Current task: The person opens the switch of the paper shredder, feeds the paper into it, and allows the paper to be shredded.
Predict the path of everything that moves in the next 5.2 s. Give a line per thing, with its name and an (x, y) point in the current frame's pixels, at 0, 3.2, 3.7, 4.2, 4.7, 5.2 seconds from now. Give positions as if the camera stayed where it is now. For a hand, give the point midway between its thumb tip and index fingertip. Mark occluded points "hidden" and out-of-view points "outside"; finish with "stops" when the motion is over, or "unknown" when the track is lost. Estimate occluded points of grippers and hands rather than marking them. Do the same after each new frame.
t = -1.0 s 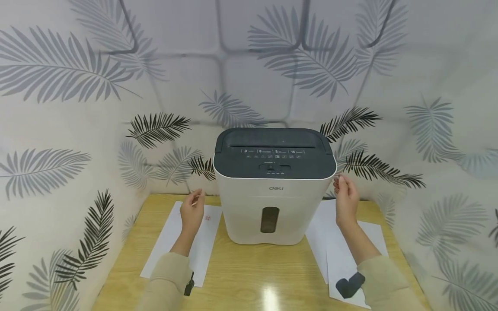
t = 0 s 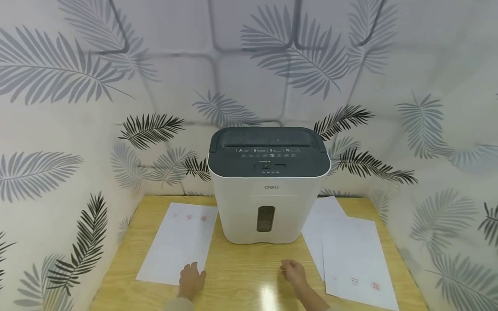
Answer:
white paper sheet with red stamps: (179, 242) (205, 269) (200, 269) (200, 266) (200, 255) (220, 252)
left hand: (205, 259) (198, 295) (198, 299) (188, 275) (190, 273) (202, 260)
right hand: (282, 253) (246, 281) (240, 281) (242, 274) (249, 271) (260, 252)

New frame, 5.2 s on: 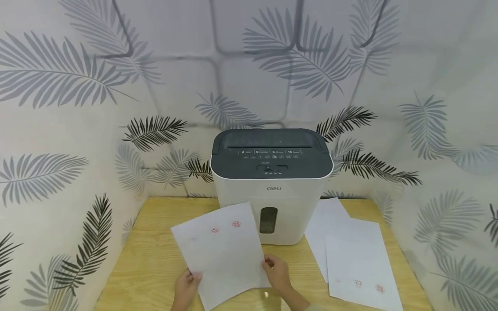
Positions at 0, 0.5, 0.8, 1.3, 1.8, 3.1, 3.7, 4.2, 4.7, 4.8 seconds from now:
white paper sheet with red stamps: (223, 253) (239, 233) (248, 220) (261, 191) (273, 154) (277, 163) (275, 165) (271, 170) (268, 139) (268, 139)
left hand: (205, 262) (217, 243) (221, 231) (228, 204) (233, 171) (237, 135) (237, 139) (236, 144) (226, 150) (222, 150)
right hand: (263, 254) (277, 239) (284, 230) (297, 207) (313, 176) unknown

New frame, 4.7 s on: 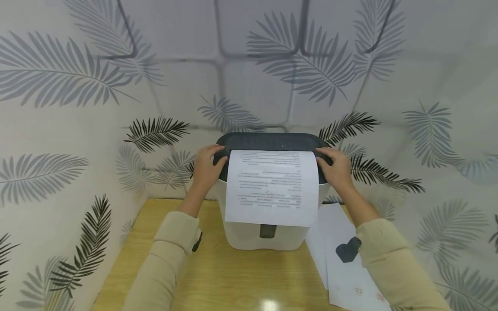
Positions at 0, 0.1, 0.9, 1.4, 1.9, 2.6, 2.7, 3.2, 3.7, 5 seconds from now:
left hand: (228, 153) (224, 153) (221, 159) (221, 159) (221, 159) (221, 159) (221, 159) (221, 159) (221, 159) (223, 198)
right hand: (313, 153) (316, 154) (323, 158) (323, 158) (323, 158) (323, 158) (323, 158) (323, 158) (323, 158) (338, 200)

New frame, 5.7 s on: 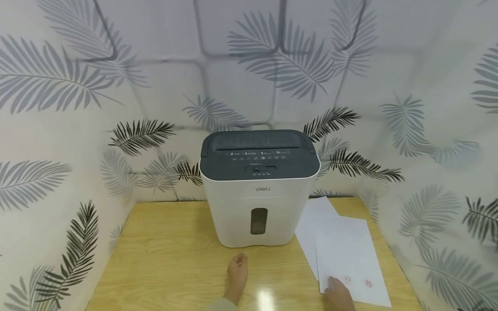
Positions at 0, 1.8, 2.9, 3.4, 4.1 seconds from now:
white paper sheet with red stamps: (349, 258) hidden (327, 256) (307, 238) (287, 189)
white paper sheet with red stamps: (312, 228) hidden (323, 219) stops
left hand: (246, 246) (290, 279) (291, 257) (271, 244) (249, 207)

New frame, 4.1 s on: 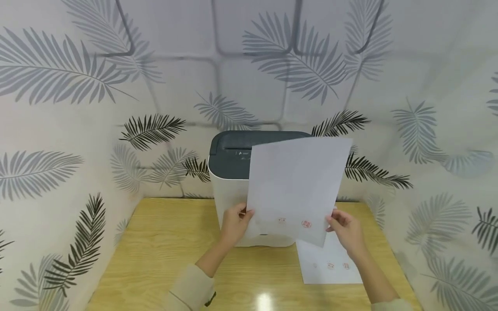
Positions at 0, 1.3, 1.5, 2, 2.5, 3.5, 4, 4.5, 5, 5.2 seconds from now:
white paper sheet with red stamps: (296, 190) (325, 119) (317, 130) (314, 144) (311, 154) (293, 119) stops
left hand: (255, 206) (243, 132) (243, 132) (244, 134) (242, 140) (222, 148) stops
right hand: (322, 210) (310, 128) (309, 128) (307, 131) (305, 137) (311, 141) (314, 144) stops

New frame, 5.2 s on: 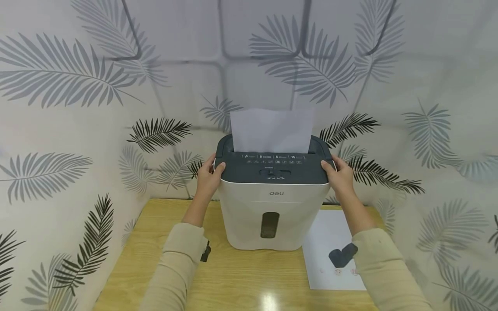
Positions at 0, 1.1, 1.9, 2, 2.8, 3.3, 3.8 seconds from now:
left hand: (223, 158) (223, 158) (223, 158) (223, 158) (221, 164) (227, 207) (248, 243)
right hand: (324, 158) (324, 158) (323, 158) (323, 158) (328, 163) (328, 238) (317, 274)

